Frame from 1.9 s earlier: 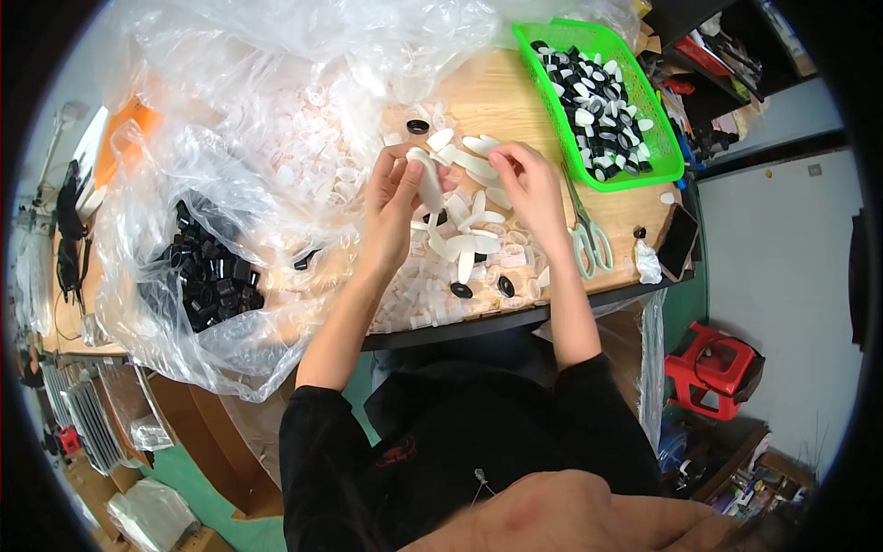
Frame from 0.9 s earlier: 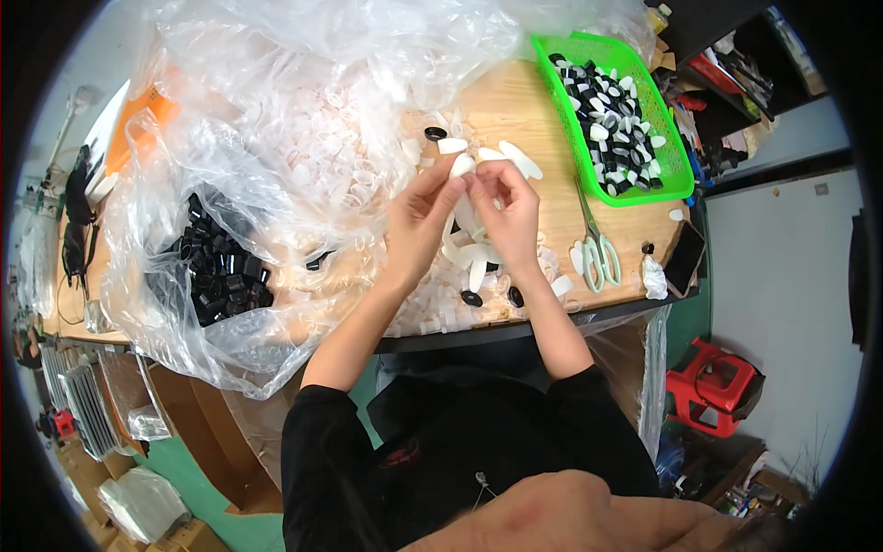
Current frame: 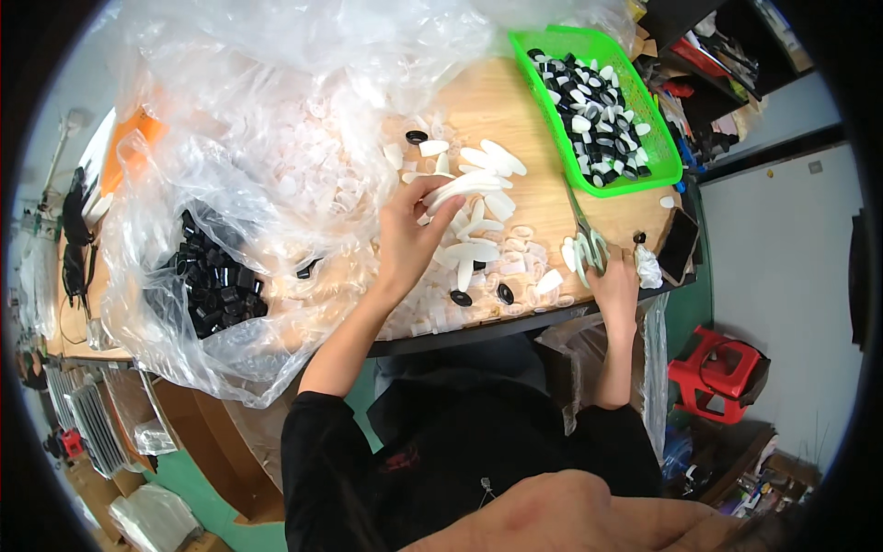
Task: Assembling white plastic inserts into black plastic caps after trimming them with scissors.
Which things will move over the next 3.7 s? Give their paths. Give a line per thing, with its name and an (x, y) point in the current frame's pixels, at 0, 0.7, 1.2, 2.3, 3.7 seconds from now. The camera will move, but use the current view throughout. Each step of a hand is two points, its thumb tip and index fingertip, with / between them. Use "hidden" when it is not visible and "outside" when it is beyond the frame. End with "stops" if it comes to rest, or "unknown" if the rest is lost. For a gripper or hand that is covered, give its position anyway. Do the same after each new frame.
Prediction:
pale green scissors: (585, 235) (564, 259) (512, 266) (621, 262) (536, 187)
left hand: (458, 199)/(451, 184) (457, 191)/(462, 186) (469, 206)/(469, 206) (480, 189)/(483, 179) (471, 187)/(477, 160)
right hand: (595, 266)/(608, 246) (548, 288)/(546, 273) (500, 293)/(502, 277) (594, 271)/(598, 277) (498, 197)/(503, 175)

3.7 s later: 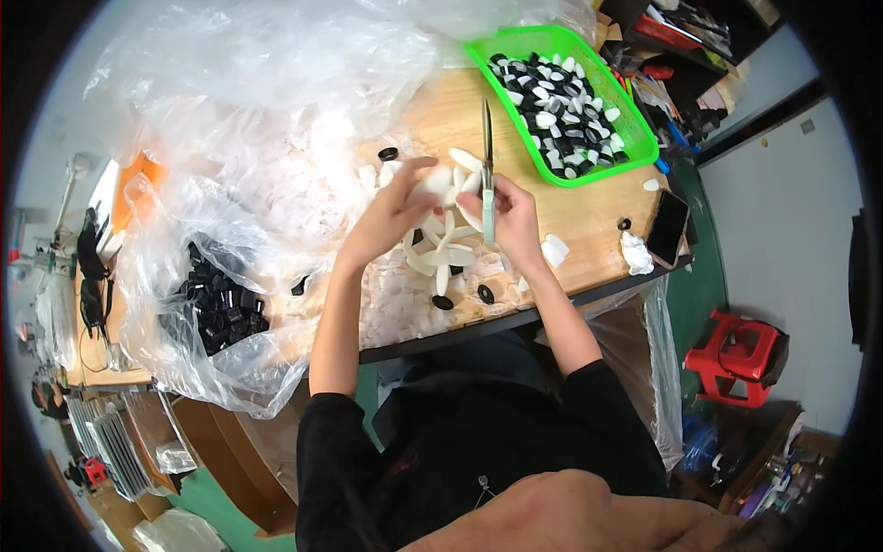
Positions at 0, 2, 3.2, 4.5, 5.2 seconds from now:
pale green scissors: (488, 186) (511, 171) (577, 199) (569, 207) (503, 272)
bunch of long white inserts: (441, 185) (448, 215) (505, 237) (485, 236) (445, 206)
left hand: (433, 196)/(438, 170) (426, 204)/(439, 186) (459, 169)/(462, 169) (490, 247)/(487, 217) (434, 216)/(438, 213)
right hand: (463, 202)/(467, 180) (461, 200)/(468, 191) (524, 220)/(527, 209) (511, 220)/(514, 207) (493, 295)/(484, 269)

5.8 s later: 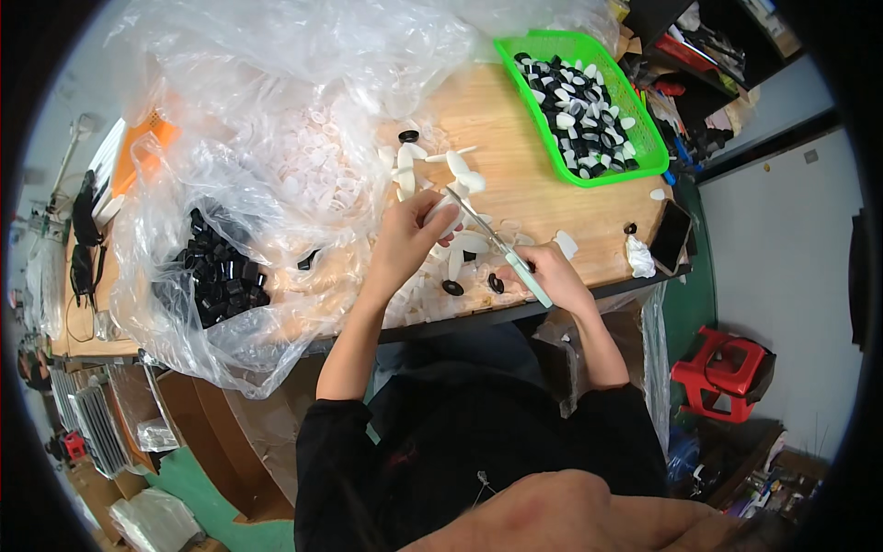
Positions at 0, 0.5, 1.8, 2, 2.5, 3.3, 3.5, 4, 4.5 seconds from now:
pale green scissors: (505, 251) (605, 241) (597, 226) stops
black oval plastic cap: hidden hidden hidden hidden hidden (329, 185) (409, 148) (425, 152) (388, 148)
trimmed white insert: hidden hidden hidden hidden (442, 164) (449, 147) (454, 142) (449, 141) (447, 138)
left hand: (453, 210)/(454, 218) (412, 194)/(403, 169) (367, 176)/(369, 160) (419, 206)/(419, 191) (353, 173)/(361, 158) (327, 196)/(321, 178) (396, 151)/(402, 135) (413, 158)/(416, 140) (380, 160)/(379, 141)
right hand: (501, 279)/(512, 275) (606, 259)/(624, 245) (437, 212)/(432, 202) (440, 194)/(434, 185) (451, 168)/(448, 161) (457, 152)/(453, 143) (460, 145)/(461, 129) (459, 149)/(467, 134) (457, 145)/(463, 141)

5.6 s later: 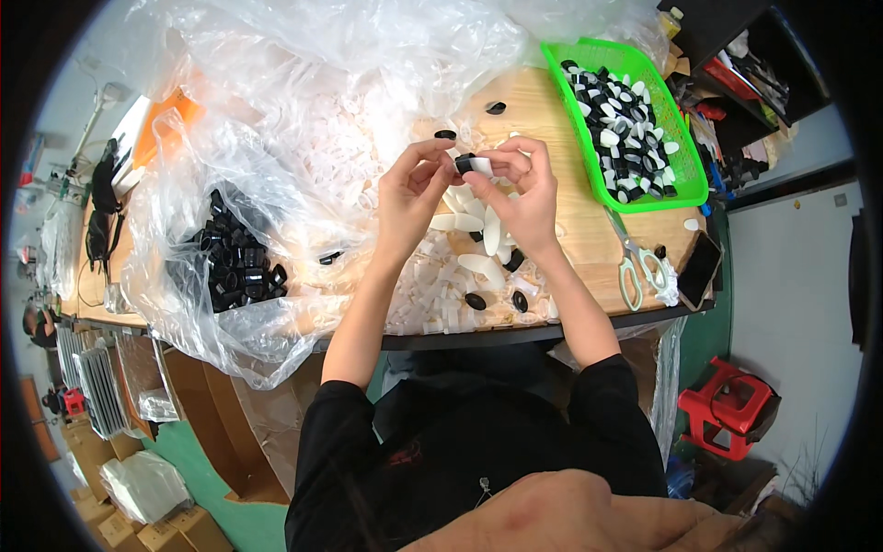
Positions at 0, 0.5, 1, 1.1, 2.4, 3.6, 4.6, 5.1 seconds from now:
black oval plastic cap: (464, 164) (474, 159) (472, 160) (472, 160) (466, 158) (464, 162) (467, 158) (481, 157)
trimmed white insert: (480, 166) (462, 163) (459, 165) (458, 166) hidden hidden hidden (464, 154)
left hand: (450, 166)/(453, 145) (456, 168)/(457, 161) (460, 171)/(458, 168) (459, 171)/(458, 169) (463, 175)/(460, 166) (464, 181)/(464, 176) (463, 179)/(461, 172) (454, 164)/(447, 156)
right hand: (470, 179)/(494, 154) (480, 173)/(491, 156) (479, 175)/(485, 163) (478, 177)/(484, 165) (478, 173)/(482, 164) (476, 178)/(484, 171) (477, 186)/(474, 174) (483, 171)/(487, 165)

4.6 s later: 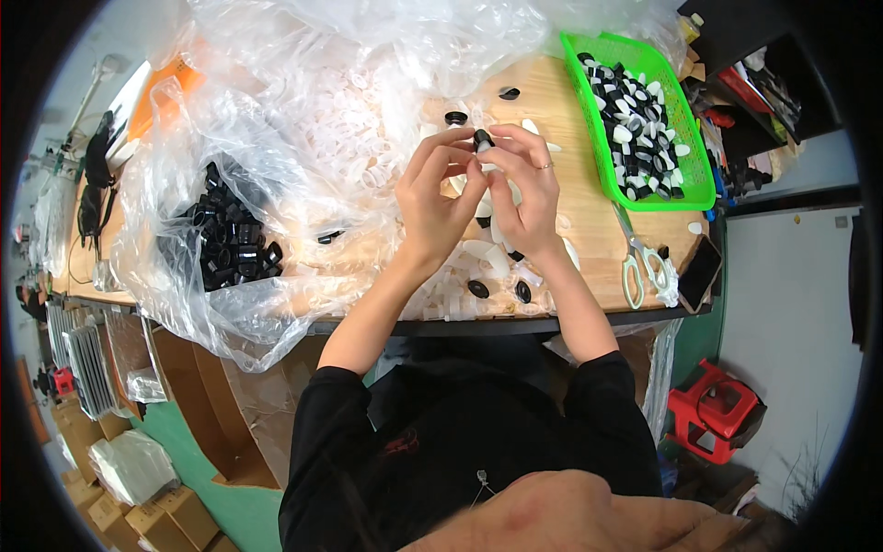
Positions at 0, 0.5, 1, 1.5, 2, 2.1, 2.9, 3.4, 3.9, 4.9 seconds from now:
black oval plastic cap: (483, 141) (496, 141) (491, 143) (498, 140) (490, 143) (491, 143) (434, 124) (440, 126) (445, 125) (449, 129)
left hand: (477, 162)/(475, 155) (468, 146)/(461, 137) (474, 150)/(474, 151) (463, 145)/(463, 151) (475, 153)/(475, 155) (475, 153)/(473, 153) (441, 136)/(436, 117) (440, 139)/(435, 115) (445, 143)/(440, 118) (450, 144)/(443, 118)
right hand: (492, 171)/(490, 158) (496, 156)/(501, 150) (497, 157)/(500, 145) (502, 153)/(499, 139) (499, 158)/(492, 143) (497, 158)/(491, 143) (487, 161)/(482, 159) (451, 234)/(445, 226) (476, 205)/(465, 198) (448, 221)/(428, 214)

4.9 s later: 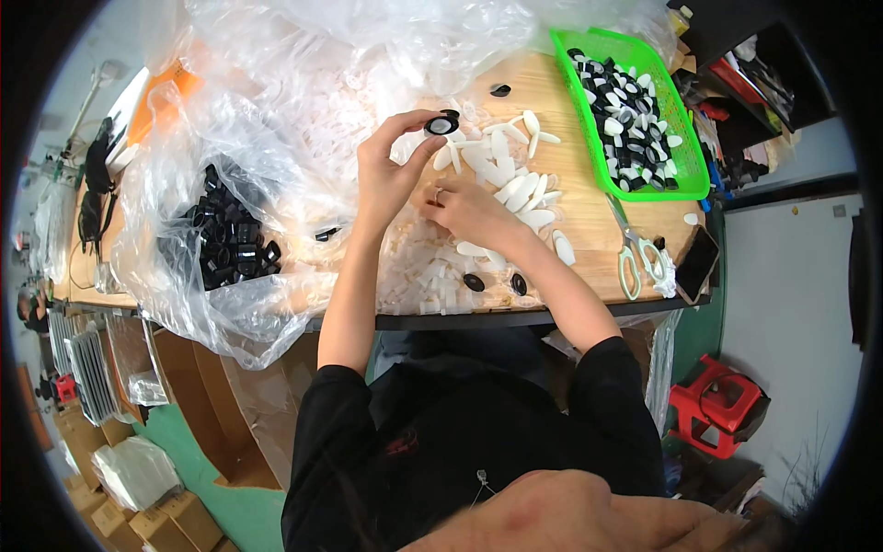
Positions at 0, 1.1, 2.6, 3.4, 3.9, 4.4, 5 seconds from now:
black oval plastic cap: (440, 126) (465, 148) (429, 130) (428, 131) (457, 136) (464, 134) hidden
left hand: (441, 140)/(434, 115) (462, 159)/(465, 135) (421, 131)/(426, 119) (416, 131)/(425, 123) (449, 140)/(452, 126) (439, 135)/(445, 127) (358, 146)/(355, 136)
right hand: (444, 217)/(423, 210) (486, 152)/(479, 144) (484, 127)/(482, 122) (475, 135)/(471, 126) (462, 136)/(460, 128) (481, 128)/(483, 117) (487, 148)/(481, 132)

